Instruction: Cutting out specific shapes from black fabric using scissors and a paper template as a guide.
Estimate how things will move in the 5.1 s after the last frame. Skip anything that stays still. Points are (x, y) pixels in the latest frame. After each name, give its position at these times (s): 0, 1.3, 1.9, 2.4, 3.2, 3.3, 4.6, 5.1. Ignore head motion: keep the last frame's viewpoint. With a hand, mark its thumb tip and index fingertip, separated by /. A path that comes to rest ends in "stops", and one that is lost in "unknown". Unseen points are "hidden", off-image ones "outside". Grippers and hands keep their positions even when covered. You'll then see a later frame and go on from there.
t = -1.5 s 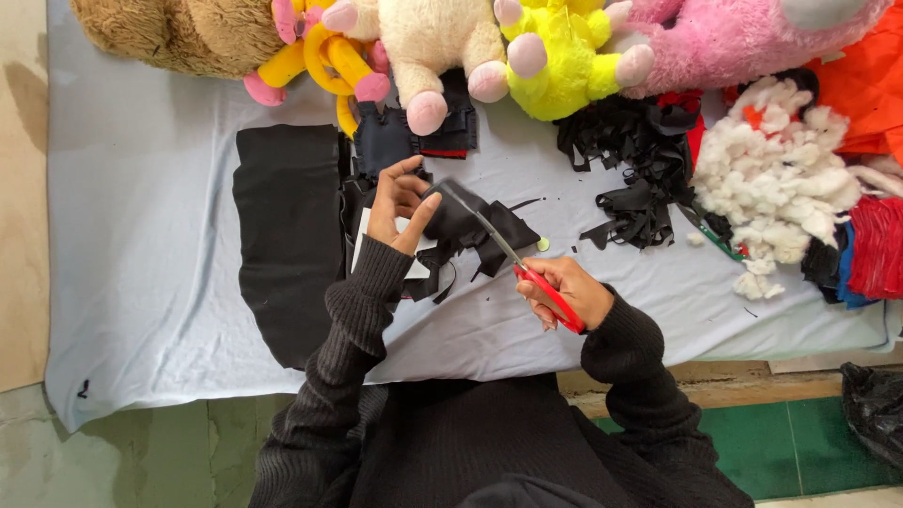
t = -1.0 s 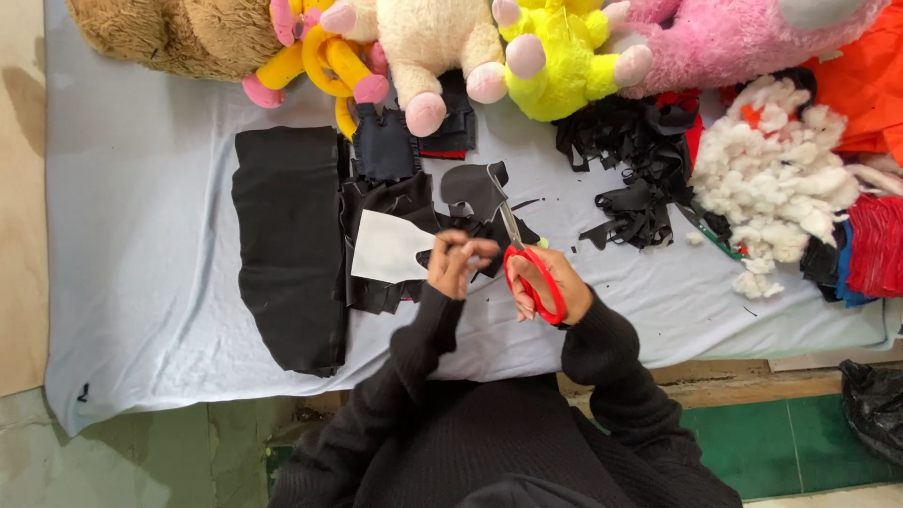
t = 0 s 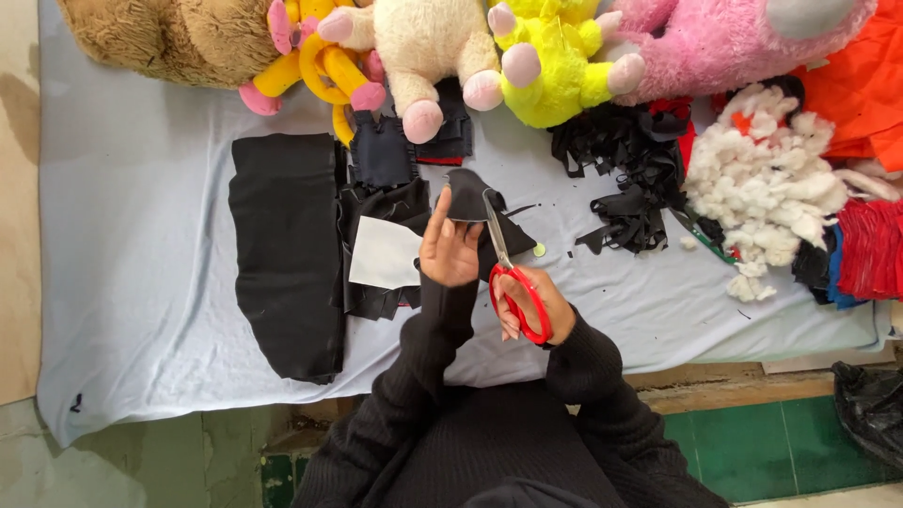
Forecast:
black fabric piece with chalk outline: (470, 198) (455, 208) (459, 211) (457, 212) (457, 213) (457, 213) (472, 223) (472, 223)
left hand: (450, 226)/(445, 192) (482, 228)/(443, 188) (481, 238)/(451, 207) (479, 235)/(443, 198) (481, 233)/(441, 197) (480, 235)/(443, 198) (493, 253)/(460, 219) (492, 253)/(459, 219)
right hand: (501, 274)/(495, 300) (503, 293)/(486, 299) (503, 284)/(488, 298) (500, 281)/(489, 300) (499, 281)/(491, 301) (498, 281)/(491, 301) (508, 271)/(489, 296) (511, 269)/(493, 295)

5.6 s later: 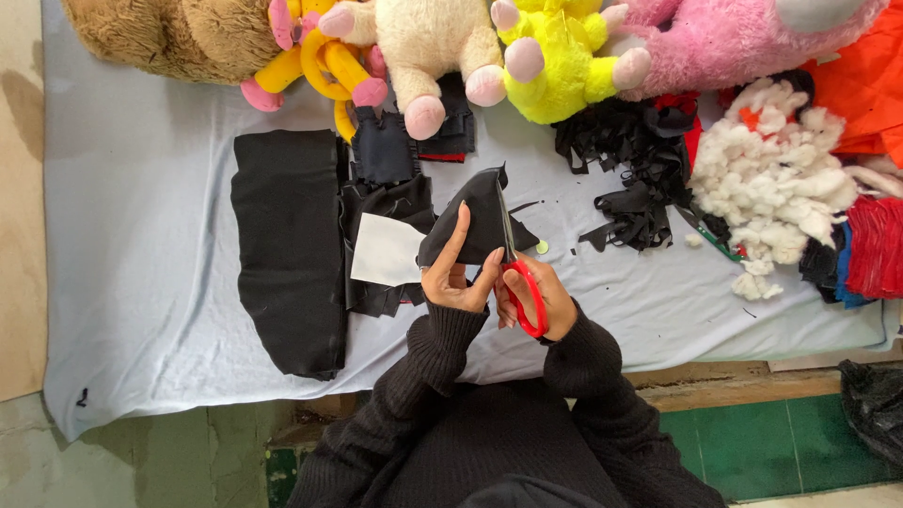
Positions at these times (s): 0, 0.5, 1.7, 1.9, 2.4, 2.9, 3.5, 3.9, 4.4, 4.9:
red-handled scissors: (515, 260) (519, 258) (524, 251) (524, 251) (522, 252) (539, 241) (548, 245) (551, 236) (601, 232) (648, 225)
black fabric piece with chalk outline: (471, 222) (476, 232) (478, 235) (477, 235) (476, 235) (455, 245) (387, 189) (379, 193) (345, 138) (345, 138)
paper template: (387, 250) (387, 250) (387, 250) (387, 250) (387, 250) (387, 250) (387, 250) (387, 250) (387, 250) (390, 205)
left hand: (493, 251)/(461, 214) (501, 262)/(465, 223) (505, 265)/(471, 224) (505, 266)/(472, 224) (505, 265)/(473, 225) (469, 252)/(460, 225) (399, 202)/(385, 150) (371, 212)/(346, 170) (410, 290)/(411, 224) (396, 241)/(408, 206)
right hand: (507, 269)/(492, 290) (513, 274)/(479, 254) (517, 263)/(489, 280) (517, 263)/(493, 285) (517, 261)/(500, 286) (536, 247)/(516, 273) (547, 246)/(531, 270) (544, 239)/(537, 254) (593, 227)/(585, 238) (646, 227)/(616, 232)

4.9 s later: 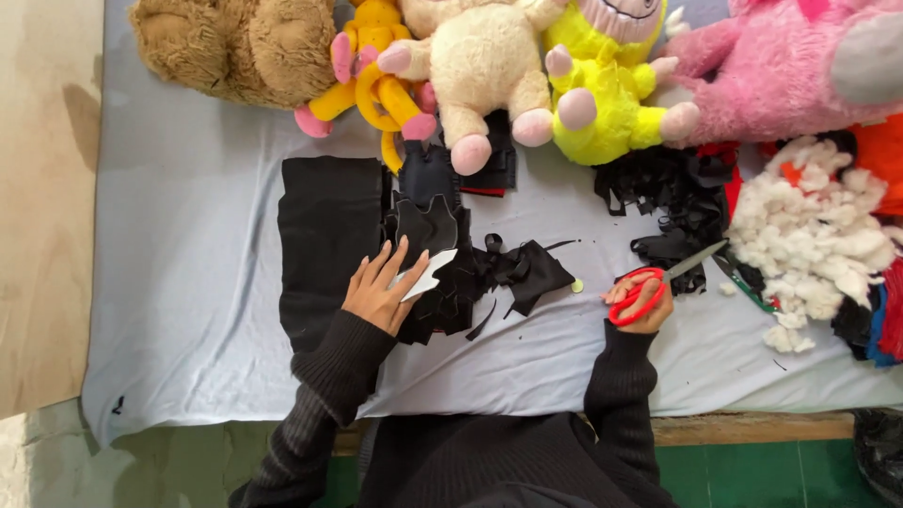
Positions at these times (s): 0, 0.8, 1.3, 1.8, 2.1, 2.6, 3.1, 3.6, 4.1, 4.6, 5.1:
red-handled scissors: (662, 278) (557, 270) (612, 220) (629, 227) (628, 230) (572, 251) (632, 251) (631, 253) (642, 263) stops
paper template: (423, 277) (476, 277) (546, 231) (573, 255) (575, 246) (567, 244) (567, 244) (567, 244) (570, 243) (569, 243) (548, 269)
black fabric square: (539, 274) (514, 273) (499, 273) (501, 269) (502, 293) (500, 275) (495, 274) (495, 274) (507, 285) (495, 274) (478, 259)
bunch of black fabric scraps: (490, 264) (490, 264) (490, 264) (490, 264) (490, 264) (490, 264) (453, 247) (418, 211) (406, 210) stops
left hand: (416, 292)/(428, 258) (453, 263)/(458, 272) (498, 314)/(493, 280) (490, 278)/(485, 283) (487, 264)/(479, 288) (482, 281)/(467, 240) (467, 261)/(466, 247) (444, 226)/(442, 211) (505, 275)/(493, 270) (479, 260)/(467, 255) (454, 236)/(445, 231)
right hand: (659, 280)/(629, 282) (556, 261)/(542, 274) (560, 231)/(582, 228) (601, 229)/(615, 235) (599, 229)/(615, 235) (552, 255)/(569, 250) (618, 270)/(644, 257) (600, 262)/(621, 252) (548, 272)/(596, 229) (556, 256)/(583, 243) (558, 264)/(557, 263)

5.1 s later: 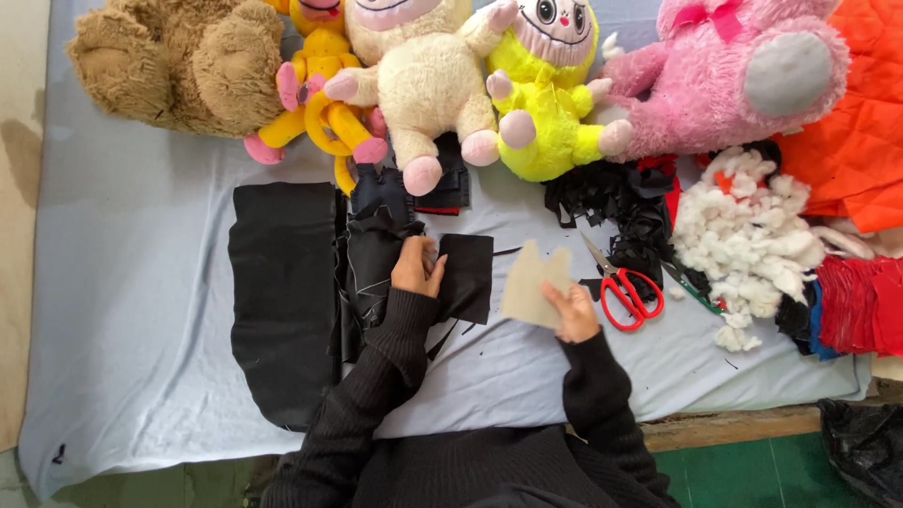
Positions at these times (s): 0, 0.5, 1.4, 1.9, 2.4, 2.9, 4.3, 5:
paper template: (536, 286) (585, 264) (508, 273) (521, 271) (544, 277) (511, 263) stops
black fabric square: (464, 278) (459, 273) (513, 272) stops
left hand: (443, 254)/(434, 249) (496, 291)/(489, 242) (473, 231)/(461, 220) (483, 224)/(478, 220) (479, 265)/(475, 221) (476, 303)/(474, 230) (494, 290)/(501, 237) (492, 292)/(496, 233)
right hand: (545, 282)/(544, 281) (592, 262)/(595, 261) (503, 273)/(512, 263) (516, 271)/(525, 264) (541, 273)/(548, 276) (513, 272)/(534, 240) (538, 264)/(550, 255) (500, 295)/(533, 238)

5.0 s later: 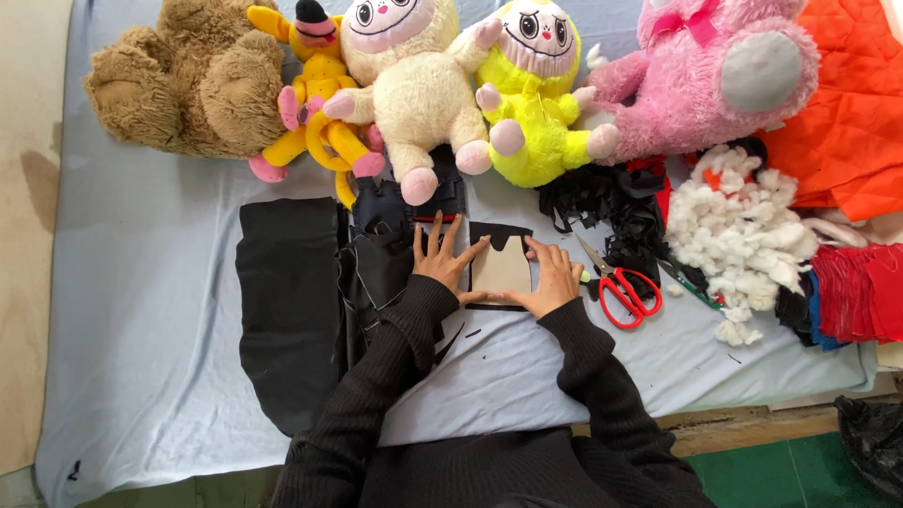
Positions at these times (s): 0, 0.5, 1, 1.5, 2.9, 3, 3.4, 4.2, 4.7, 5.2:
paper template: (501, 270) (545, 241) (580, 212) (582, 227) (582, 227) (582, 227) (572, 235) (507, 265) (490, 279) (493, 276)
left hand: (489, 296)/(489, 238) (492, 275)/(477, 226) (494, 298)/(486, 287) (514, 300)/(509, 299) (469, 316)/(473, 299) (477, 293)/(490, 281) (505, 303)/(508, 247) (462, 255)/(472, 236) (487, 298)/(485, 246) (489, 298)/(486, 245)
right hand: (497, 298)/(526, 242) (562, 243)/(576, 237) (576, 235)/(568, 241) (523, 244)/(533, 222) (518, 304)/(515, 284) (533, 272)/(534, 254) (561, 242)/(560, 211) (531, 254)/(536, 233) (509, 271)/(515, 251) (568, 264)/(573, 250)

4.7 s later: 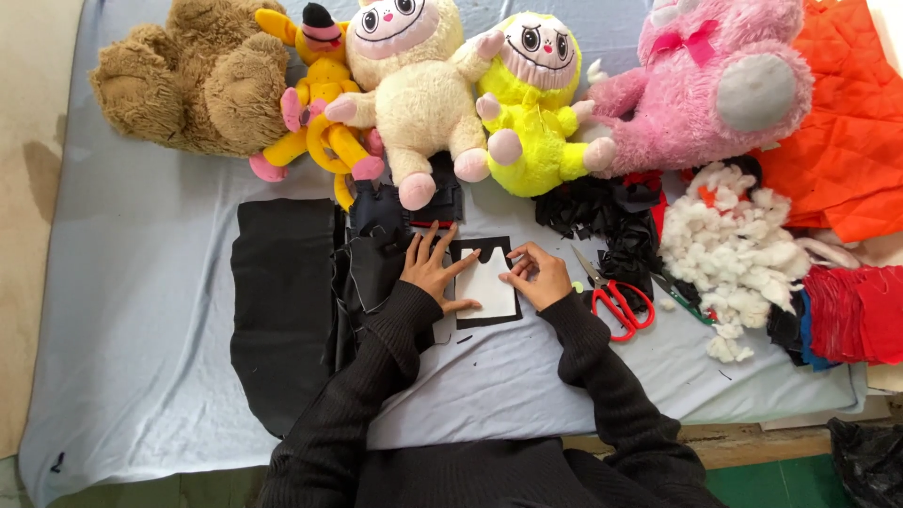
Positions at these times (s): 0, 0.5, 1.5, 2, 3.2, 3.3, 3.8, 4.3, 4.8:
left hand: (481, 305)/(481, 252) (483, 305)/(482, 251) (486, 313)/(484, 277) (486, 308)/(493, 282) (485, 316)/(479, 263) stops
right hand: (504, 278)/(510, 258) (563, 274)/(568, 260) (573, 300)/(580, 290) (556, 297)/(540, 293) (538, 306)/(511, 299) (538, 304)/(513, 293) (538, 309)/(514, 303) (539, 308)/(516, 302) (562, 290)/(552, 268)

